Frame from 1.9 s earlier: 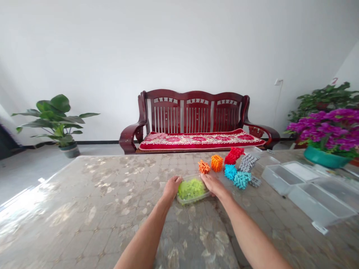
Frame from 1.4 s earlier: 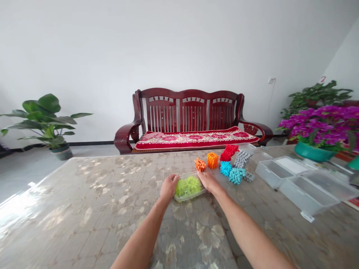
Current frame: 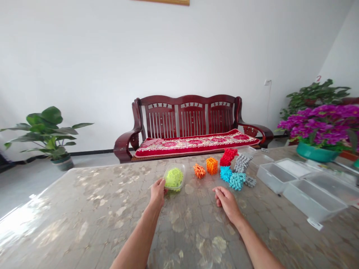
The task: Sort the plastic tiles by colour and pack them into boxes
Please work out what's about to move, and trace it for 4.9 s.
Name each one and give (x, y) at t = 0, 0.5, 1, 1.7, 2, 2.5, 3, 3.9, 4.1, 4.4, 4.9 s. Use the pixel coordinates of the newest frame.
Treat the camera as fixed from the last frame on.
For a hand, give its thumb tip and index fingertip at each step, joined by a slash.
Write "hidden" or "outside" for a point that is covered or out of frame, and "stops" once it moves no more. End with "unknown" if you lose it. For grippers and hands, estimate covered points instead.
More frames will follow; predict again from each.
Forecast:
clear box of lime green tiles: (174, 179) (176, 167) stops
clear plastic box: (247, 153) (247, 153) (247, 153) (247, 153) (247, 153) (247, 153) (247, 153) (249, 153) (248, 153) (247, 153) (251, 144)
clear plastic lid: (247, 150) (247, 150) (247, 150) (247, 150) (247, 150) (247, 150) (247, 150) (249, 150) (248, 151) (247, 150) (251, 142)
left hand: (167, 178)/(168, 179) (171, 167)/(171, 169) (172, 178)/(171, 175) (177, 190)/(177, 182) (178, 189)/(180, 185) (178, 190)/(182, 187) (178, 189)/(181, 186) (179, 189)/(182, 188) stops
right hand: (215, 190)/(213, 192) (215, 190)/(212, 192) (214, 190)/(211, 193) (215, 191)/(212, 193) (215, 192)/(212, 193) (241, 203)/(238, 205) (269, 188)/(262, 186) (255, 165)/(255, 165) (252, 162)/(252, 165) (256, 159)/(256, 159) (256, 155)/(257, 155)

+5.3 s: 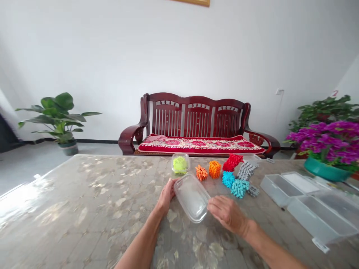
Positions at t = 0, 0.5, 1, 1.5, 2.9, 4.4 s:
clear plastic box: (192, 199) (193, 208) (185, 196) (188, 190) (189, 189) (182, 194)
clear plastic lid: (192, 197) (194, 204) (186, 192) (189, 186) (190, 184) (225, 203)
left hand: (172, 179)/(182, 181) (180, 189)/(181, 193) (171, 190)/(170, 196) (177, 195)/(175, 198) (179, 195)/(177, 198) (171, 190)/(169, 187)
right hand: (213, 207)/(208, 211) (216, 202)/(206, 196) (181, 207)/(179, 195) (178, 203)/(176, 204) (179, 204)/(179, 206) (243, 192)/(244, 193)

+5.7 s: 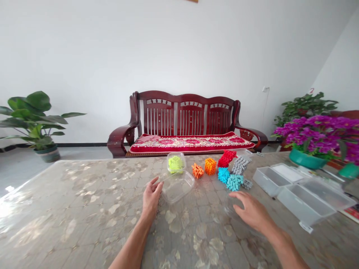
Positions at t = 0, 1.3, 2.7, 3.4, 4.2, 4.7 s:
bunch of dark orange tiles: (197, 170) (197, 170) (168, 189) stops
bunch of dark orange tiles: (198, 173) hidden hidden (195, 172) (185, 171) (178, 184)
left hand: (164, 181)/(159, 178) (175, 198)/(170, 179) (177, 198)/(167, 176) stops
right hand: (236, 205)/(228, 195) (199, 174)/(197, 164) (190, 170)/(187, 167) (194, 175)/(198, 167) (188, 177)/(185, 165) (186, 188)/(178, 177)

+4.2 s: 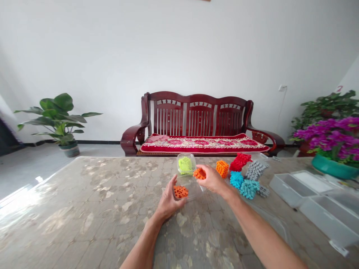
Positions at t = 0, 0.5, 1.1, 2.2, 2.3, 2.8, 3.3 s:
bunch of dark orange tiles: (200, 174) (192, 187) hidden (194, 187) stops
small dark orange tile piece: hidden hidden hidden (203, 172) (196, 176) (187, 187) (189, 188)
right hand: (199, 180)/(196, 166) (197, 191)/(189, 179) unknown

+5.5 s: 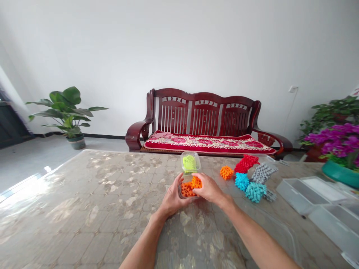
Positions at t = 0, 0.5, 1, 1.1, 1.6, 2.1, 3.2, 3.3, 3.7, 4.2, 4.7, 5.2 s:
bunch of bright orange tiles: (196, 182) (192, 184) (195, 188) (195, 189) (194, 188) (194, 188) (202, 187) (202, 187) (200, 186) (193, 185) (191, 186) (198, 186)
right hand: (196, 190)/(191, 175) (190, 192)/(186, 174) (199, 191)/(194, 182) (199, 190)/(194, 186) (198, 184)/(194, 185) (196, 185)/(195, 184) (206, 180)/(204, 180) (206, 181)/(202, 178) (209, 187)/(202, 184) (197, 188)/(192, 184) (196, 186)/(191, 185) (207, 188)/(202, 184)

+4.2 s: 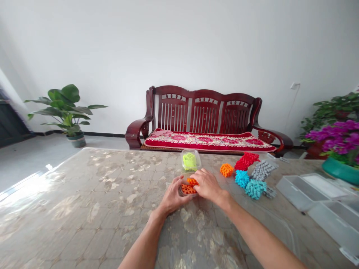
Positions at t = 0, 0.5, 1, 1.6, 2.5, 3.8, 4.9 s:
bunch of bright orange tiles: (194, 182) (191, 183) (198, 183) (201, 182) (194, 183) (201, 183) hidden
bunch of bright orange tiles: (227, 169) (227, 169) (227, 169) (227, 169) (227, 169) (218, 162) (190, 184)
left hand: (193, 197)/(189, 186) (194, 196)/(190, 179) (191, 195)/(191, 183) (191, 195)/(191, 180) (191, 195)/(191, 181) (189, 197)/(185, 173) (189, 197)/(188, 175)
right hand: (197, 185)/(192, 182) (196, 183)/(191, 183) (207, 185)/(202, 182) (206, 181)/(201, 175) (199, 182)/(195, 181) (216, 167)/(218, 159) (194, 183)/(187, 174)

